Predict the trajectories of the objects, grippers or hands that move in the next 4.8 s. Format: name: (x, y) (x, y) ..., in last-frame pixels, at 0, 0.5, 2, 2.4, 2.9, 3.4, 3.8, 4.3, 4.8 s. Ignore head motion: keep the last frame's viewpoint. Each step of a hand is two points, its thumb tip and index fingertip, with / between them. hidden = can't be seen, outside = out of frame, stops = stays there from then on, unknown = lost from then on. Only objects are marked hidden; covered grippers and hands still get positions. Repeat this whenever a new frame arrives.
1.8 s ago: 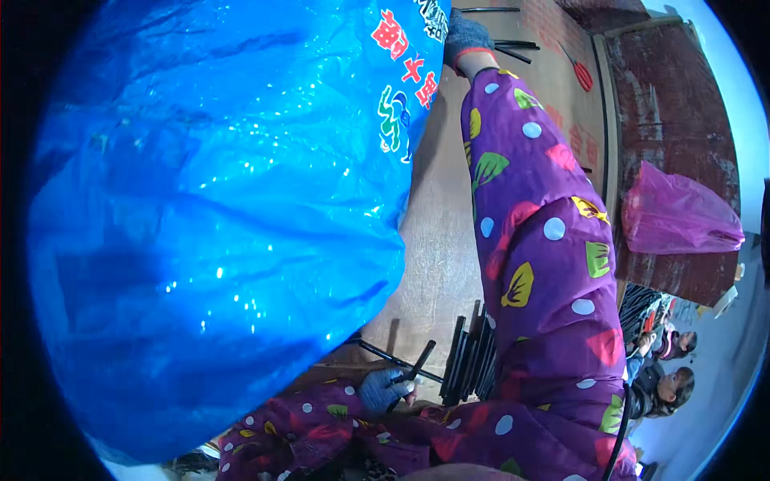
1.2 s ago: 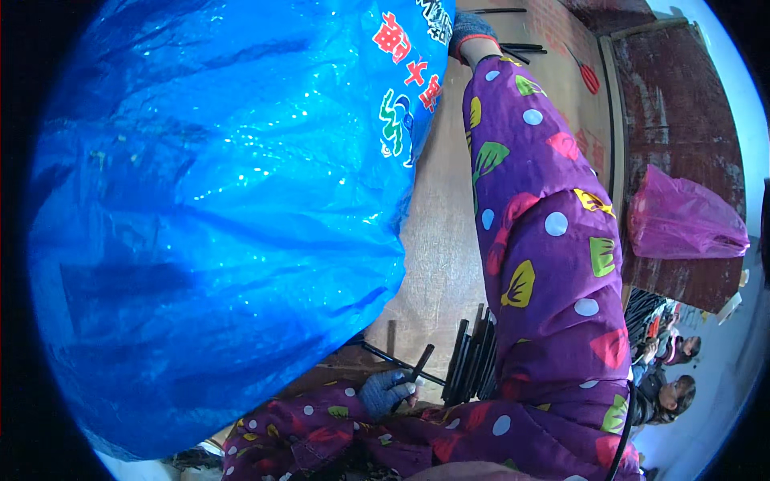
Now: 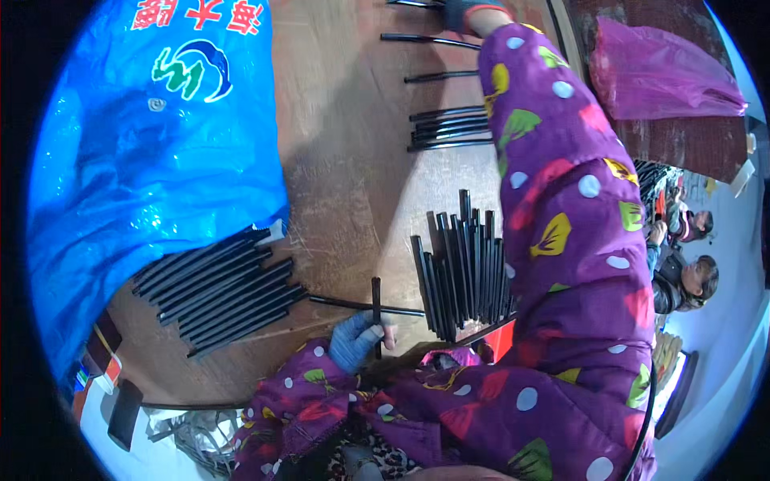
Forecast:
short black plastic tube: (377, 316) (390, 316) (421, 338) (419, 362) (412, 387) (410, 402) (417, 396) stops
long thin black rod: hidden hidden hidden (549, 186) (551, 364) (500, 424) stops
bunch of long black rods: (439, 5) (480, 84) (540, 154) (530, 175) (530, 175) (530, 175) (530, 175) (530, 175) hidden
left hand: (380, 327)/(388, 325) (395, 330)/(401, 322) (426, 352)/(428, 340) (422, 370)/(426, 361) (410, 395)/(417, 385) (405, 408)/(410, 400) (405, 402)/(408, 395) stops
right hand: (456, 22)/(459, 12) (509, 91)/(508, 64) (531, 153)/(542, 139) (547, 191)/(549, 179) (567, 374)/(559, 351) (516, 436)/(517, 425) (515, 434)/(511, 421) (519, 433)/(515, 422) (517, 435)/(515, 426)

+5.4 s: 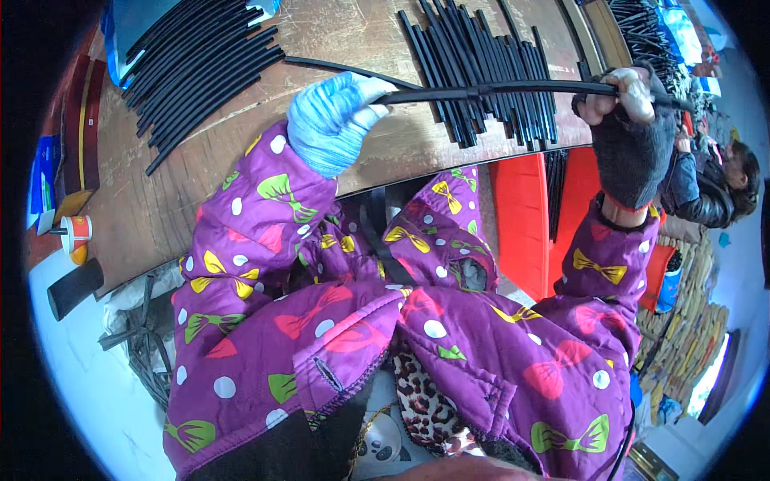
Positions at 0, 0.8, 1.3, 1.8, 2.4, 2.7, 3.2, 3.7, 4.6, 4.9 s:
short black plastic tube: (423, 95) (419, 149) (402, 167) (401, 179) (405, 195) (402, 190) (420, 218) (420, 234) (575, 4) hidden
long thin black rod: (590, 88) (663, 189) (539, 195) (523, 204) (506, 212) (518, 213) (356, 214) (320, 234) outside hidden
short black plastic tube: (355, 71) (355, 71) (355, 71) (355, 71) (355, 71) (355, 71) (355, 71) (355, 71) (355, 71) (382, 68)
left hand: (381, 106)/(390, 87) (387, 174)/(393, 147) (367, 189)/(371, 166) (363, 196)/(365, 175) (369, 203)/(371, 184) (362, 203)/(365, 185) (378, 220)/(388, 206) (392, 230)/(399, 212) (326, 56)/(329, 39) (363, 49)/(371, 32)
right hand: (633, 88)/(616, 81) (669, 198)/(642, 173) (545, 214)/(544, 189) (537, 224)/(532, 199) (524, 229)/(518, 208) (533, 232)/(527, 210) (503, 242)/(485, 216) (476, 247)/(473, 220) (601, 22)/(593, 20) (601, 1)/outside

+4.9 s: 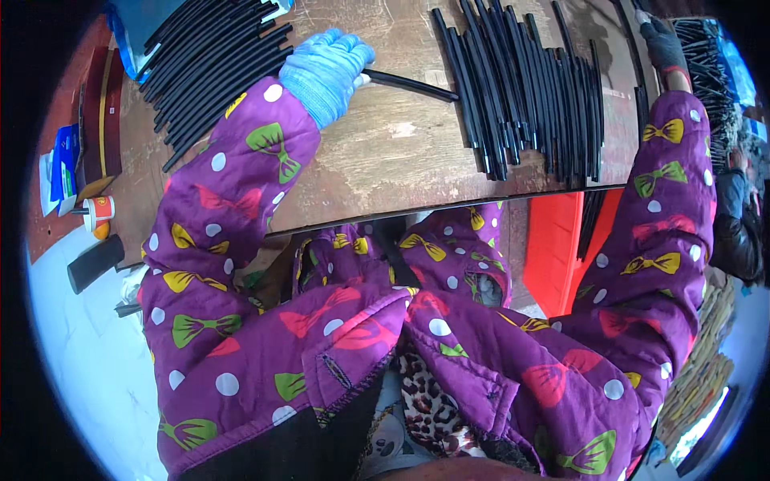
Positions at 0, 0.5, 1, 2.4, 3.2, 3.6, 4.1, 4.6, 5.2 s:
short black plastic tube: (395, 81) (404, 88) (333, 148) (408, 153) (391, 168) (380, 176) (401, 170) (408, 176) (409, 181)
long thin black rod: (639, 18) (552, 137) (442, 271) (507, 256) (597, 236) (598, 230) (534, 256) (517, 262) (513, 269)
left hand: (358, 73)/(366, 54) (356, 128)/(360, 107) (307, 203)/(324, 192) (337, 223)/(343, 199) (362, 220)/(373, 205) (359, 229)/(367, 209) (347, 231)/(352, 208) (345, 235)/(349, 215) (344, 239)/(348, 221)
right hand: (644, 20)/(643, 12) (562, 152)/(561, 131) (448, 286)/(447, 266) (521, 270)/(513, 252) (572, 252)/(566, 222) (567, 249)/(558, 220) (545, 267)/(529, 248) (539, 276)/(511, 258) (535, 283)/(509, 267)

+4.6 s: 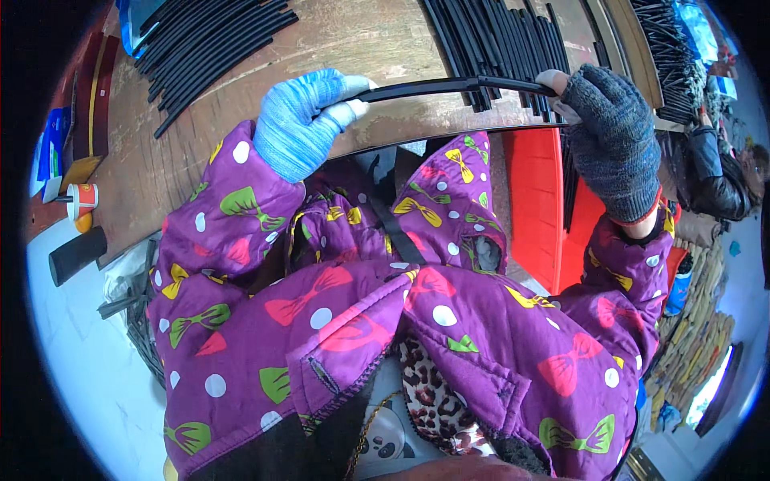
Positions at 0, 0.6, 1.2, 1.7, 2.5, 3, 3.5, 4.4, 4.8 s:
short black plastic tube: (413, 89) (414, 95) (422, 86) (489, 68) (557, 76) outside hidden hidden hidden
long thin black rod: (556, 93) (554, 103) (570, 88) (420, 70) (462, 102) outside hidden hidden hidden
handful of black plastic tubes: hidden hidden hidden (447, 27) (447, 27) (447, 27) (447, 27) (419, 35) (409, 43)
left hand: (360, 111)/(364, 90) (358, 116)/(364, 94) (370, 104)/(377, 84) (386, 97)/(391, 77) (352, 68)/(362, 71) (344, 22)/outside (381, 19)/(386, 10) (362, 67)/(365, 59) (375, 43)/(387, 47)
right hand: (580, 113)/(551, 77) (578, 124)/(551, 90) (627, 85)/(636, 42) (614, 67)/(602, 63) (632, 57)/(621, 52) outside outside (444, 61)/(454, 50) (411, 88)/(401, 84)

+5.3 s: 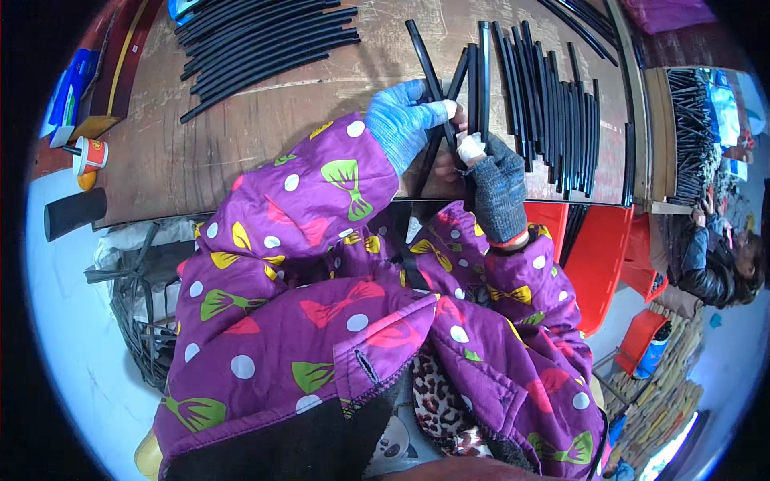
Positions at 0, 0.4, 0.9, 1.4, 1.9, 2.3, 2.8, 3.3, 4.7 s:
handful of black plastic tubes: (460, 106) (463, 101) (463, 100) (474, 99) (486, 102) (456, 94) (429, 112) (441, 97) (433, 80)
single black plastic tube: hidden (477, 104) (475, 103) (503, 86) stops
left hand: (451, 107)/(456, 92) (447, 105)/(449, 87) (453, 102)/(454, 81) (457, 95)/(459, 68) (483, 99)/(477, 77) (442, 60)/(451, 69) (485, 87)/(498, 121) (539, 93)/(544, 99) (529, 56)/(536, 65)
right hand: (469, 141)/(456, 141) (458, 140)/(451, 136) (460, 133)/(454, 127) (469, 128)/(463, 119) (496, 135)/(483, 133) (486, 131)/(482, 125) (528, 123)/(539, 94) (577, 130)/(591, 100) (630, 137)/(630, 141)

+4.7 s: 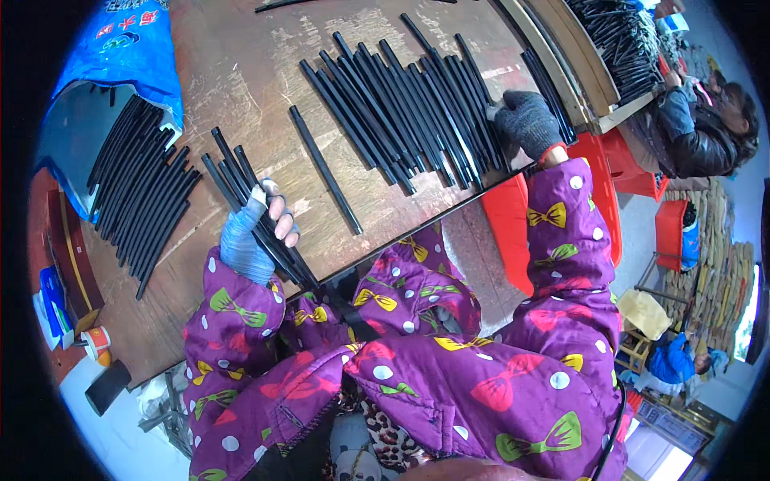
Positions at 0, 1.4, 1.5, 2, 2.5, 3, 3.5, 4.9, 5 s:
handful of black plastic tubes: (260, 210) (271, 205) (272, 201) (267, 205) (253, 221) (248, 222) stops
small bunch of black tubes: (549, 94) (544, 88) (547, 89) (523, 98) (429, 115) stops
pile of black plastic tubes: (403, 111) (403, 111) (403, 111) (403, 111) (403, 111) (403, 111) (390, 114) (384, 119) (382, 116)
left hand: (254, 191)/(272, 186) (267, 186)/(283, 174) (268, 182)/(284, 172) (263, 187)/(279, 177) (251, 203)/(267, 192) (246, 204)/(263, 197) (245, 207)/(262, 199) stops
right hand: (493, 111)/(502, 111) (562, 106)/(566, 111) (562, 108)/(566, 112) (555, 109)/(554, 97) (520, 126)/(525, 102) (474, 121)/(471, 104) (397, 145)/(410, 132) (379, 137)/(393, 130) (373, 148)/(387, 145)

